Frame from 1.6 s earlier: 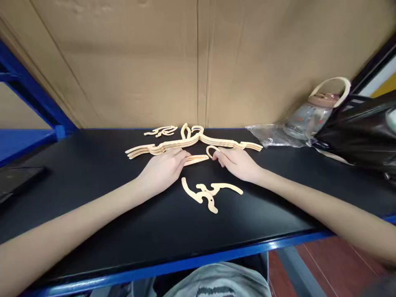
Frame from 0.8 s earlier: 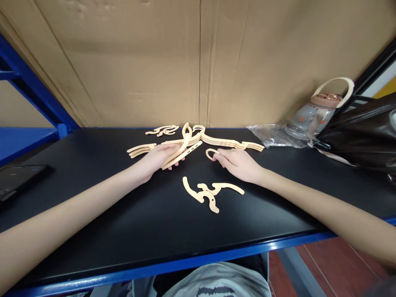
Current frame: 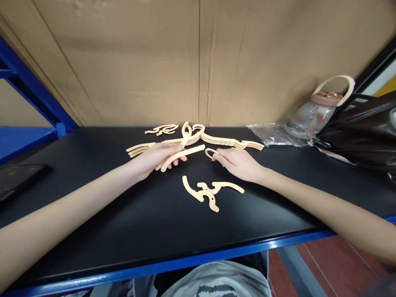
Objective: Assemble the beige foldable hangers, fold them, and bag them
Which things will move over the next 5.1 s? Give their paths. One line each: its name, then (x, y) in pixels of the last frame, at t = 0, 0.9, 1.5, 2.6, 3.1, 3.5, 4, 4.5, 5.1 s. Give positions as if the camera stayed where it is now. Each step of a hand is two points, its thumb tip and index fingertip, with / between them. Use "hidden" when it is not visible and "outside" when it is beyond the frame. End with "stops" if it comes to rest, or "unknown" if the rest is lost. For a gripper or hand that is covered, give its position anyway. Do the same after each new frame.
beige hanger hook: (209, 150) (213, 144) (216, 153) (212, 159) (212, 162) (211, 161) (213, 161) (211, 154) (206, 155)
beige curved hanger arm: (181, 153) (185, 161) (186, 163) (185, 169) (183, 168) (182, 168) (181, 172) stops
beige curved hanger arm: (173, 153) (185, 158) hidden (187, 158) (184, 156) stops
left hand: (187, 147)/(187, 154) (191, 160)/(191, 160) (190, 162)/(193, 163) (195, 170)/(200, 166) (197, 171)/(202, 167) (197, 171)/(197, 172) (201, 173)/(195, 174) (198, 175)/(190, 177) (197, 174)/(192, 175)
right hand: (216, 154)/(214, 162) (221, 147)/(220, 154) (216, 154)/(215, 156) (210, 166)/(209, 161) (218, 181)/(214, 170) (220, 172)/(216, 171) (223, 185)/(214, 175) (216, 170)/(216, 173) (207, 172)/(207, 175)

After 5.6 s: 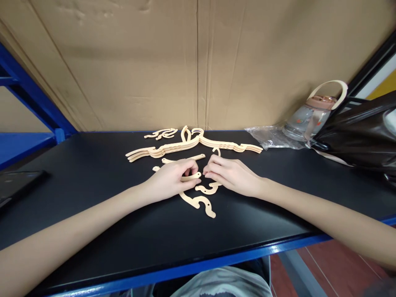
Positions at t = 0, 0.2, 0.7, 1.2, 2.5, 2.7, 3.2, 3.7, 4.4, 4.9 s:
beige hanger hook: (218, 152) (219, 152) (215, 156) (208, 158) (206, 159) (206, 159) (208, 160) (207, 161) (205, 165) (207, 160)
left hand: (199, 180)/(191, 179) (200, 180)/(191, 179) (203, 181)/(196, 181) (204, 181)/(196, 181) (205, 178)/(198, 180) (205, 177)/(197, 180) (205, 179)/(197, 181) (205, 179)/(198, 181) (204, 179)/(203, 172) (203, 175)/(203, 170)

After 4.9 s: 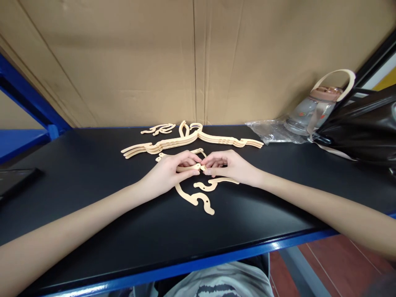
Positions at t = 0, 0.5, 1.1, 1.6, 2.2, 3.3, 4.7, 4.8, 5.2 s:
beige hanger hook: (205, 155) (204, 157) (206, 157) (206, 156) (207, 157) (208, 154) (207, 148) (209, 148) (205, 148)
left hand: (200, 171)/(201, 165) (201, 174)/(195, 175) (202, 174)/(197, 176) (201, 176)/(197, 176) (202, 176)/(196, 178) (199, 171)/(195, 174) (199, 174)/(198, 177) stops
right hand: (204, 175)/(200, 168) (204, 173)/(202, 168) (203, 176)/(202, 172) (203, 179)/(202, 176) (204, 178)/(202, 178) (200, 176)/(204, 172) (204, 173)/(203, 178) (204, 172)/(203, 177) (203, 175)/(202, 181)

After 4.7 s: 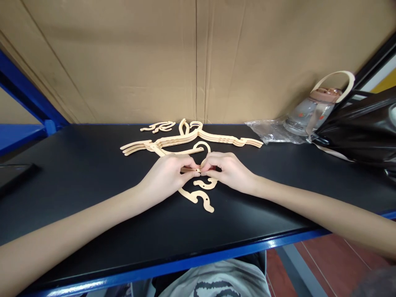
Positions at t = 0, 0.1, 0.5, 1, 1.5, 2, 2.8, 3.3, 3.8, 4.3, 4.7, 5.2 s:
beige hanger hook: (207, 146) (209, 146) (205, 146) (202, 150) (205, 145) (211, 147) (213, 146) (220, 138) (216, 145) (218, 144) (219, 143) (215, 145)
beige curved hanger arm: (179, 169) (180, 169) (173, 169) (168, 172) (176, 173) (175, 171) (177, 170) (175, 166) (170, 172) (173, 165) (174, 168) (175, 168)
left hand: (199, 172)/(198, 175) (198, 171)/(197, 174) (199, 175)/(196, 175) (198, 179)/(195, 176) (198, 169)/(199, 169) (203, 173)/(196, 172) (198, 172)/(197, 170) (192, 168)/(190, 168) (194, 167)/(188, 170) (194, 164)/(187, 163) (194, 168)/(192, 167) (198, 170)/(193, 170)
right hand: (204, 171)/(203, 176) (204, 170)/(203, 175) (203, 173)/(202, 179) (200, 176)/(202, 183) (199, 173)/(211, 157) (201, 165)/(205, 165) (202, 161)/(203, 161) (209, 148)/(212, 151) (203, 158)/(210, 156) (205, 164)/(215, 159) (206, 163)/(217, 158) (206, 165)/(209, 157)

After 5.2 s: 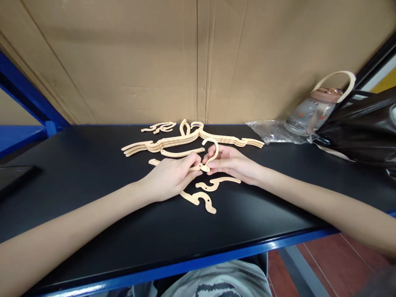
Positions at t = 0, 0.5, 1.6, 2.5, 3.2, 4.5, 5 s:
left hand: (200, 171)/(194, 171) (201, 175)/(196, 174) (199, 166)/(194, 167) (200, 167)/(197, 164) (198, 164)/(200, 165) (201, 169)/(198, 173) (201, 170)/(198, 173)
right hand: (208, 166)/(211, 158) (209, 165)/(205, 151) (204, 168)/(204, 155) (206, 157)/(203, 148) (206, 161)/(212, 153) (208, 160)/(208, 149) (205, 164)/(205, 158)

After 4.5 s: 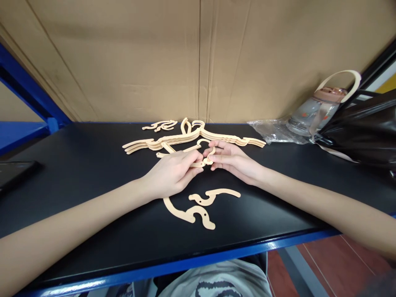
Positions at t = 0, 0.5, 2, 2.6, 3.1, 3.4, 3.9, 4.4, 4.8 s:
beige hanger hook: (212, 146) (212, 147) (209, 149) (210, 154) (208, 151) stops
beige curved hanger arm: (182, 165) (183, 166) (176, 162) (172, 165) (172, 169) (171, 171) (174, 172) stops
beige notched hanger extension: (189, 215) (189, 215) (189, 215) (189, 215) (188, 202) (190, 195) (193, 194) stops
beige notched hanger extension: (212, 194) (212, 194) (212, 194) (212, 194) (211, 191) (211, 183) stops
left hand: (202, 167)/(198, 171) (202, 168)/(198, 171) (197, 159)/(195, 160) (196, 163)/(192, 164) (197, 164)/(192, 164) (194, 163)/(191, 163) (179, 147)/(177, 147) (164, 146)/(165, 149) (166, 153)/(165, 161)
right hand: (208, 159)/(209, 148) (206, 162)/(206, 156) (205, 161)/(200, 161) (199, 197)/(199, 181) (199, 200)/(199, 189) (201, 189)/(201, 184) (201, 195)/(200, 182) stops

